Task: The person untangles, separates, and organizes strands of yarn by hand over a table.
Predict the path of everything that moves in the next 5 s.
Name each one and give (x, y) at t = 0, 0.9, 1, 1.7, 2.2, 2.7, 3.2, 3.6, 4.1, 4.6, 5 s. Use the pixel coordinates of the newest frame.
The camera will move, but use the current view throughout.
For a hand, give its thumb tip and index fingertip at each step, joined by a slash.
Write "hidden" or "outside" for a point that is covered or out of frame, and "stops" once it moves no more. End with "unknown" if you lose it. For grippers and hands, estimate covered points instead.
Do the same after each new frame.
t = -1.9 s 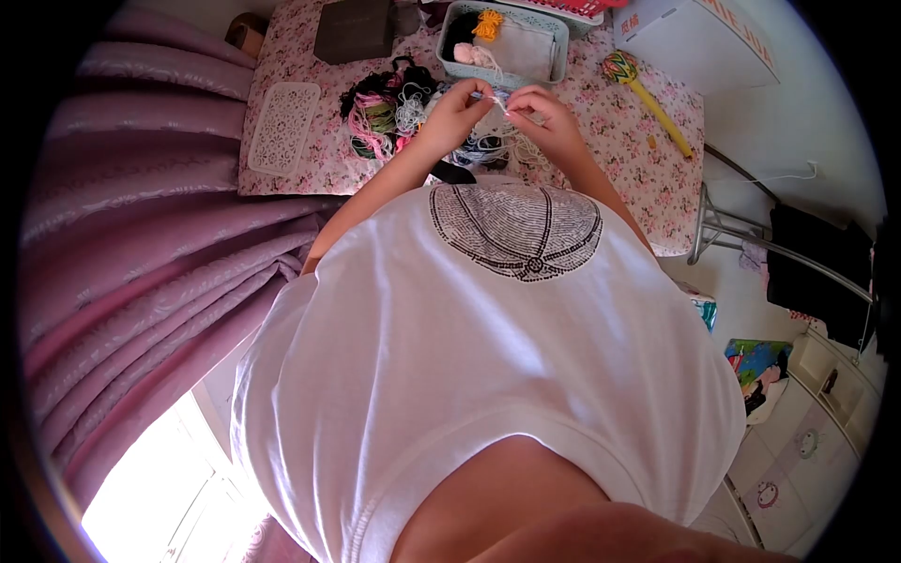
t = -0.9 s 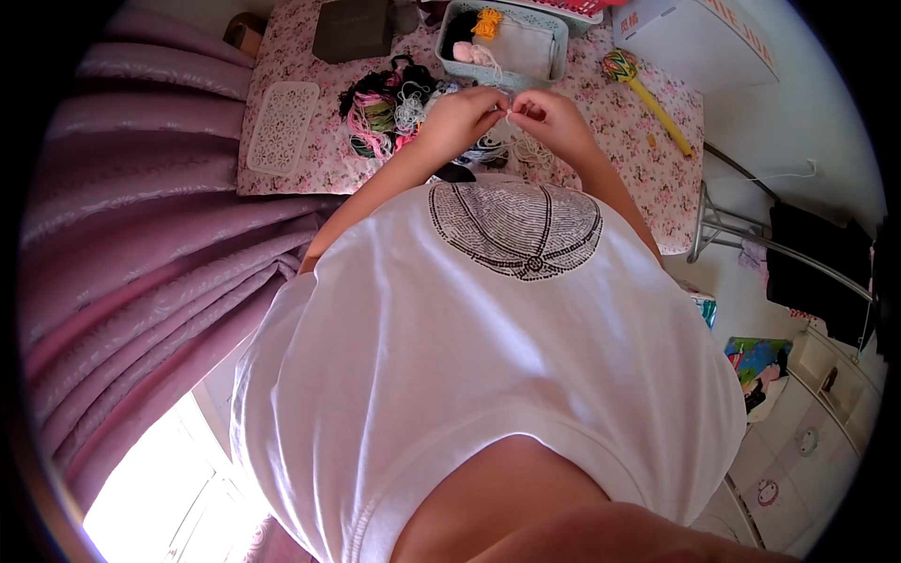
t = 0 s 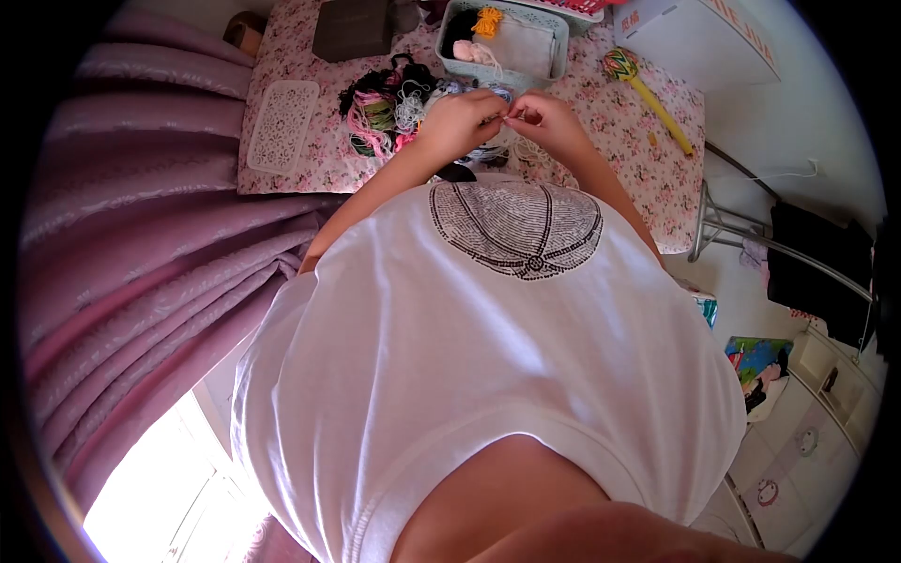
white yarn: (504, 118) (511, 106) (513, 107) (510, 109) (497, 127) (501, 122) (511, 109) (513, 108) (510, 107) (517, 103) (518, 101)
left hand: (499, 122)/(501, 113) (456, 100)/(451, 99) (443, 97)/(442, 98) (498, 114)/(496, 108) (496, 111)/(493, 106) (486, 110)/(480, 105) (506, 114)/(506, 110) (494, 105)/(494, 104) (494, 99)/(496, 102) (509, 102)/(512, 105) (491, 90)/(493, 93)
right hand: (509, 122)/(514, 117) (566, 111)/(568, 105) (579, 110)/(581, 108) (502, 125)/(502, 97) (503, 121)/(503, 112) (512, 129)/(509, 127) (515, 113)/(517, 108) (531, 96)/(531, 92) (517, 107)/(514, 101) (526, 97)/(521, 97) (535, 102)/(534, 95)

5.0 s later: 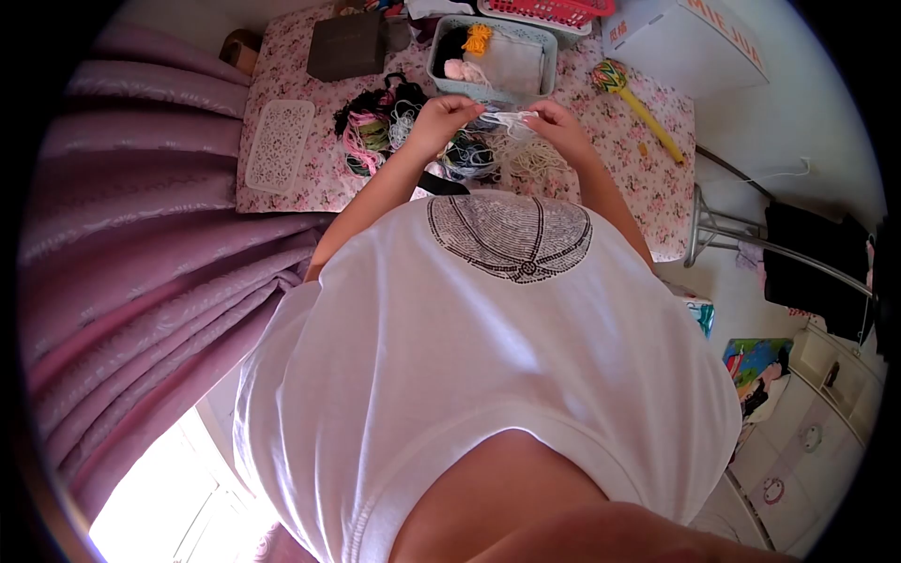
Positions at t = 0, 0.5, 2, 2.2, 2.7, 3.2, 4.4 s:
white yarn: (508, 120) (501, 113) (505, 102) (502, 112) (481, 100) (487, 116) (521, 133)
left hand: (481, 111)/(483, 113) (489, 109)/(485, 110) (427, 83)/(424, 89) (444, 81)/(450, 88) (419, 75)/(426, 83) (388, 97)/(397, 103) (480, 147)/(478, 146)
right hand: (524, 120)/(524, 113) (508, 120)/(504, 119) (576, 123)/(572, 124) (557, 136)/(561, 132) (521, 116)/(516, 122) (571, 138)/(565, 144) (578, 110)/(574, 109)

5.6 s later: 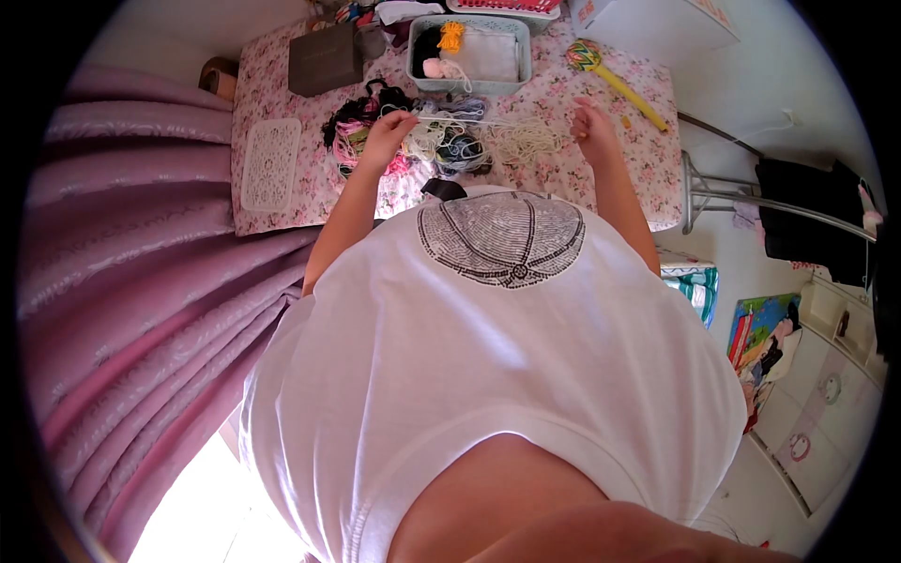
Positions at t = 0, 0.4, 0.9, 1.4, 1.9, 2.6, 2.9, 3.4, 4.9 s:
white yarn: (493, 127) (465, 137) (475, 129) (480, 130) (522, 121) (495, 110) (486, 125) (493, 109) (494, 114)
left hand: (416, 120)/(418, 122) (458, 116)/(460, 119) (429, 120)/(428, 112) (426, 124)/(422, 116) (486, 128)/(491, 134) (457, 125)/(457, 128) (479, 124)/(479, 126) (456, 126)/(455, 131) (446, 131)/(445, 136)
right hand: (581, 107)/(570, 104) (485, 139)/(482, 129) (560, 130)/(559, 133) (598, 107)/(598, 114) (588, 80)/(578, 84) (556, 94)/(540, 83) (486, 132)/(477, 120) (571, 86)/(560, 77) (582, 91)/(578, 91)

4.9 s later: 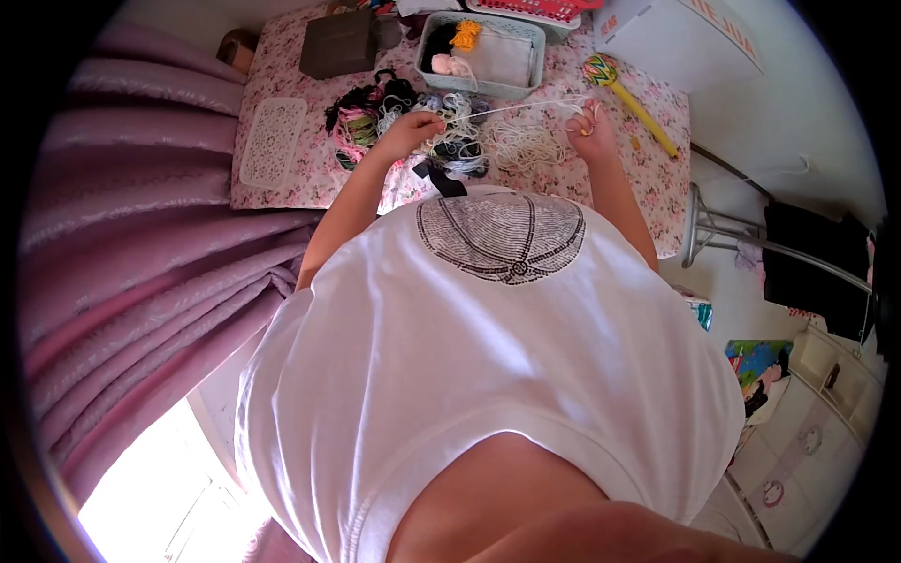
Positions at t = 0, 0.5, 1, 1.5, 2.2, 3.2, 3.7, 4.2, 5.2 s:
white yarn: (496, 115) (488, 134) (499, 124) (486, 116) (484, 112) (487, 111) (491, 109) (497, 116) (495, 127)
left hand: (443, 128)/(442, 132) (472, 126)/(471, 131) (472, 116)/(481, 114) (474, 113)/(482, 107) (484, 116)/(487, 109) (485, 104)/(496, 108) (489, 104)/(498, 107) (491, 117)/(490, 110) (491, 125)/(485, 115)
right hand: (591, 103)/(586, 102) (490, 130)/(486, 125) (525, 118)/(521, 117) (520, 108)/(522, 84) (508, 112)/(502, 108) (506, 108)/(506, 103) (505, 112)/(509, 104) (503, 121)/(507, 113) (501, 121)/(502, 120)

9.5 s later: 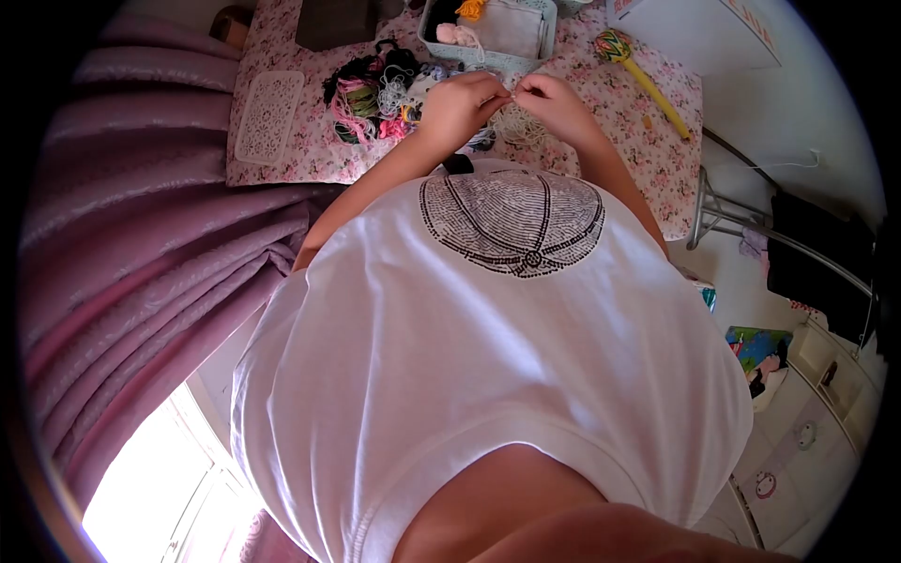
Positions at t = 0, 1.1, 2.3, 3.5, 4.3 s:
left hand: (502, 102)/(501, 90) (465, 78)/(476, 81) (514, 109)/(507, 94) (466, 69)/(476, 75) (484, 88)/(488, 88)
right hand: (515, 98)/(517, 100) (554, 82)/(552, 86) (518, 98)/(521, 100) (547, 94)/(551, 98) (541, 97)/(544, 95)

